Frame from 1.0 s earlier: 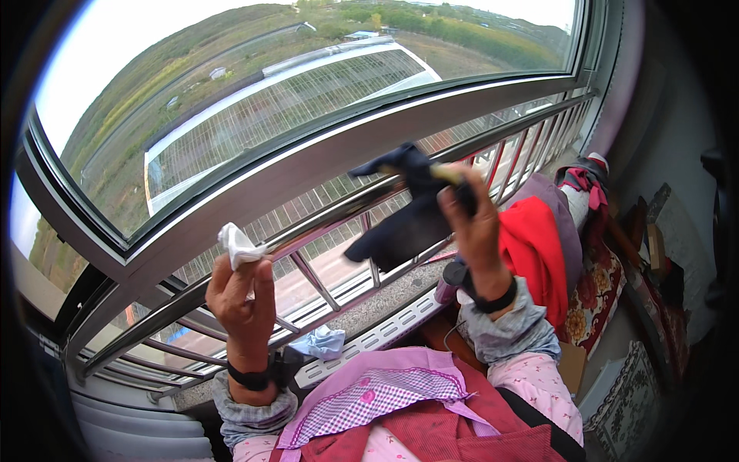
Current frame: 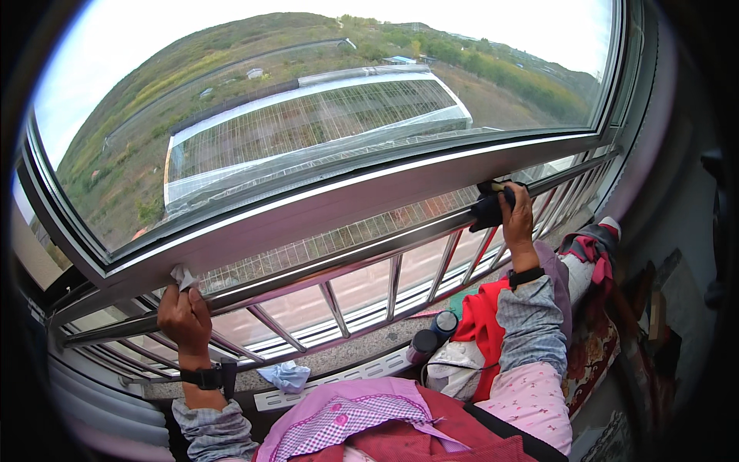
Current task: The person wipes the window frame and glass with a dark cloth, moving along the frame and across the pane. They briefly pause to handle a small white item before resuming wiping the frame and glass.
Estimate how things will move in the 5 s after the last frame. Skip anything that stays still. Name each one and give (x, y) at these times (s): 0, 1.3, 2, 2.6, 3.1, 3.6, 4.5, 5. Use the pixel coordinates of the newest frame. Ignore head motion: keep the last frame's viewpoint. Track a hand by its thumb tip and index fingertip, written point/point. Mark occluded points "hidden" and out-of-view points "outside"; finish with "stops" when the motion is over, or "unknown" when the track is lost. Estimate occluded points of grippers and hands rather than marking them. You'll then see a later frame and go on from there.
dark cloth: (493, 204) (528, 164) (530, 159) (402, 189) (450, 190) (285, 235) (159, 267) (446, 59)
crumpled white tissue: (185, 278) (167, 285) (172, 284) (189, 278) (115, 302) (127, 296) (132, 294) (125, 288)
left hand: (190, 288)/(190, 298) (173, 295)/(175, 304) (179, 297)/(183, 304) (199, 292)/(199, 298) (132, 304)/(131, 299) (134, 311)/(139, 309) (142, 310)/(142, 304) (127, 290)/(134, 301)
right hand: (500, 192)/(507, 183) (521, 168)/(538, 147) (513, 174)/(528, 149) (385, 213)/(381, 187) (444, 185)/(457, 162) (294, 242)/(274, 222) (160, 288)/(143, 279) (454, 30)/(471, 18)

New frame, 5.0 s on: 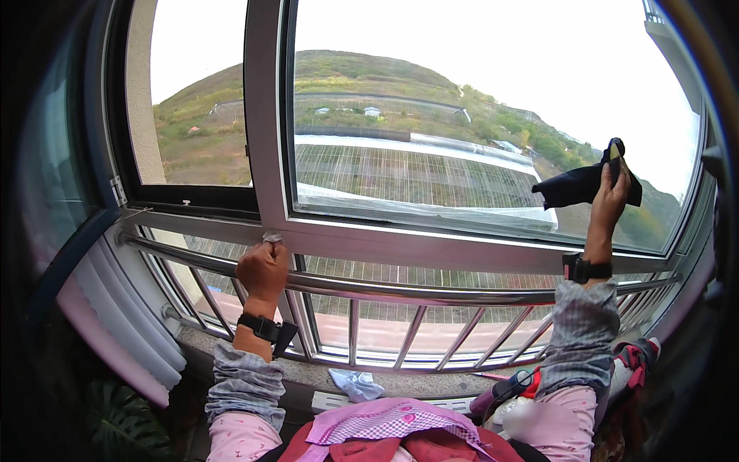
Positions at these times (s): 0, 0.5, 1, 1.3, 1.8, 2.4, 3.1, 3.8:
dark cloth: (595, 182) (397, 151) (514, 121) (486, 142) (394, 151) (590, 154) (529, 217) (340, 148)
right hand: (605, 165)/(615, 158) (400, 178)/(377, 161) (482, 147)/(475, 120) (495, 139)/(487, 110) (386, 159)/(367, 141) (576, 133)/(584, 115) (522, 228)/(505, 209) (350, 139)/(327, 135)

